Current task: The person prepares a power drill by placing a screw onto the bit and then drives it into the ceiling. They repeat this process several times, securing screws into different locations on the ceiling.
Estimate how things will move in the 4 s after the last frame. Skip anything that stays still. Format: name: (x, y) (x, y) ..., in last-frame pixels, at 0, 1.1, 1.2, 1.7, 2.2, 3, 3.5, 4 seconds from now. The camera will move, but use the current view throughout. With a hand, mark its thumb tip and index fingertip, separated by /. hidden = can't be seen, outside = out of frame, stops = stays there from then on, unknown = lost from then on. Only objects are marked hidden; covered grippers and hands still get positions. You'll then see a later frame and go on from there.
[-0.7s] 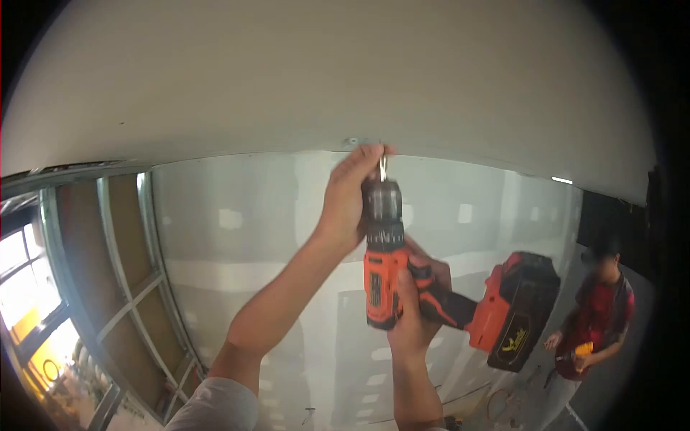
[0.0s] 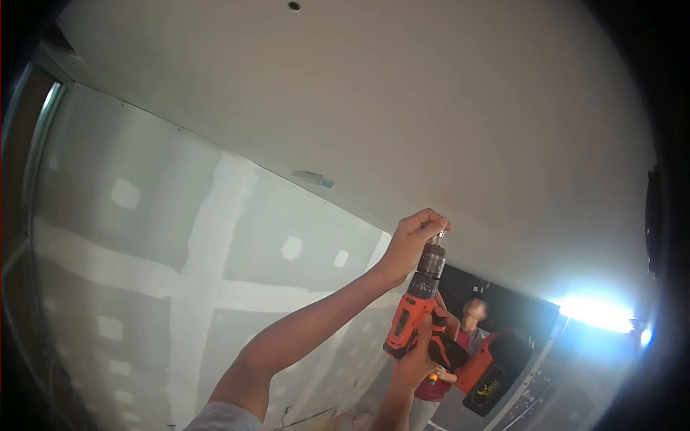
orange and black cordless drill: (429, 332) (435, 331) (434, 332) (432, 333) (437, 332) outside outside outside
left hand: (443, 222)/(447, 230) (444, 220)/(450, 229) (444, 220)/(449, 228) (351, 185)/(407, 215) (345, 168)/(406, 213) outside outside outside
right hand: (428, 317)/(437, 314) (426, 310)/(438, 306) (425, 310)/(438, 306) (426, 310)/(434, 312) (426, 307)/(434, 310) outside outside outside

